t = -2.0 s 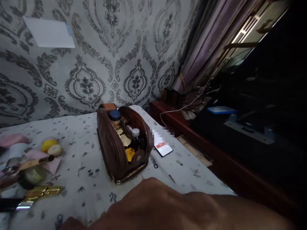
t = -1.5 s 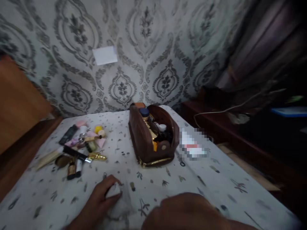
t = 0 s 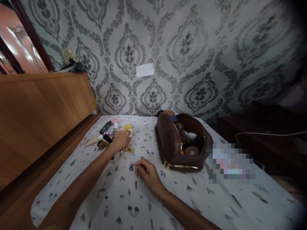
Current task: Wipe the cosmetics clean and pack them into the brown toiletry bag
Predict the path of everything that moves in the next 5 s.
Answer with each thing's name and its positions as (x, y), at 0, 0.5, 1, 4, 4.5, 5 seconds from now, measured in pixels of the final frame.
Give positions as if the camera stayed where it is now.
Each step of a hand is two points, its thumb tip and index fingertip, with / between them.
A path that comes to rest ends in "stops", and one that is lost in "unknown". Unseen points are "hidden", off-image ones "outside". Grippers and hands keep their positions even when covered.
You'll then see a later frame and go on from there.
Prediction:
white wipe: (130, 135) (122, 135) hidden (127, 166) (130, 161) (133, 157)
round pink cosmetic jar: (115, 121) (115, 121) (115, 121) (117, 171) (118, 168) (123, 164)
left hand: (130, 138)/(129, 136) (124, 137)/(122, 139) (125, 129)/(123, 129) (131, 163)/(131, 158) unknown
right hand: (138, 167)/(134, 167) (139, 168)/(134, 168) (140, 169)/(135, 169) (125, 182)/(125, 165) (131, 186)/(129, 171) (140, 175)/(134, 160)

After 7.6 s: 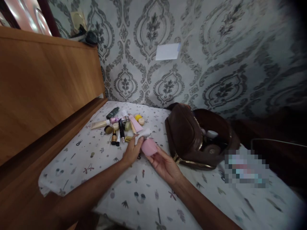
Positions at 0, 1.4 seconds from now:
white wipe: (142, 134) (136, 141)

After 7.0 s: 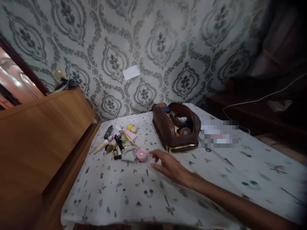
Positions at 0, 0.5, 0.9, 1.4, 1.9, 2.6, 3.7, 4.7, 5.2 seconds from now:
white wipe: (129, 156) (133, 152) (152, 151) (136, 144) (137, 143) (138, 154) hidden (180, 135) (181, 134)
round pink cosmetic jar: (141, 155) (142, 153) (142, 154) (142, 155) (141, 155) (143, 149) (152, 142) (171, 115) (170, 115)
right hand: (153, 166)/(149, 157) (142, 160)/(142, 152) (142, 157)/(140, 150) (138, 166)/(138, 149) (137, 166)/(138, 147) (141, 155)/(143, 143) (150, 148)/(154, 133) (170, 116)/(172, 116) (170, 115)/(170, 112)

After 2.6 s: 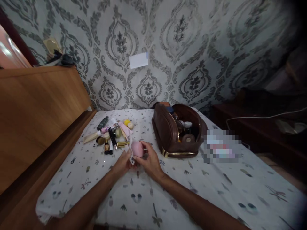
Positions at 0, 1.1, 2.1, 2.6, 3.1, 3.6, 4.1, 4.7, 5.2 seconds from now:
white wipe: (131, 155) hidden (183, 141) (184, 141) (173, 151) (146, 141) (125, 122) (133, 119) (129, 114)
round pink cosmetic jar: (138, 149) (149, 144) (174, 116) stops
right hand: (134, 155)/(138, 142) (146, 151)/(153, 135) (173, 118)/(175, 118) (173, 116)/(173, 113) (188, 112)/(185, 118) (151, 169)/(151, 171) (145, 159)/(145, 162) (144, 160)/(144, 163) (144, 158)/(143, 159)

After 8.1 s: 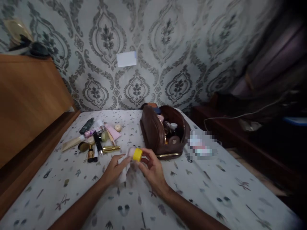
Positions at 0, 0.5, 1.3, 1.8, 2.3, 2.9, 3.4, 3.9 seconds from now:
white wipe: (124, 167) (135, 156) (137, 158) (134, 166) (132, 167) (131, 165) (133, 164) (127, 164)
small jar with yellow lid: (136, 154) (144, 152) (142, 157) (139, 157) (139, 159) (137, 158) (139, 159) (136, 161)
left hand: (131, 156)/(130, 164) (138, 144)/(135, 139) (140, 154)/(142, 151) (137, 146)/(137, 153) (137, 147)/(136, 155) (136, 147)/(133, 154) (137, 150)/(135, 154) (136, 151)/(135, 150)
right hand: (136, 161)/(140, 150) (146, 159)/(147, 146) (139, 161)/(141, 152) (137, 164)/(140, 149) (137, 164)/(137, 154) (135, 164)/(137, 156) (135, 164)/(139, 154) (136, 169)/(136, 158)

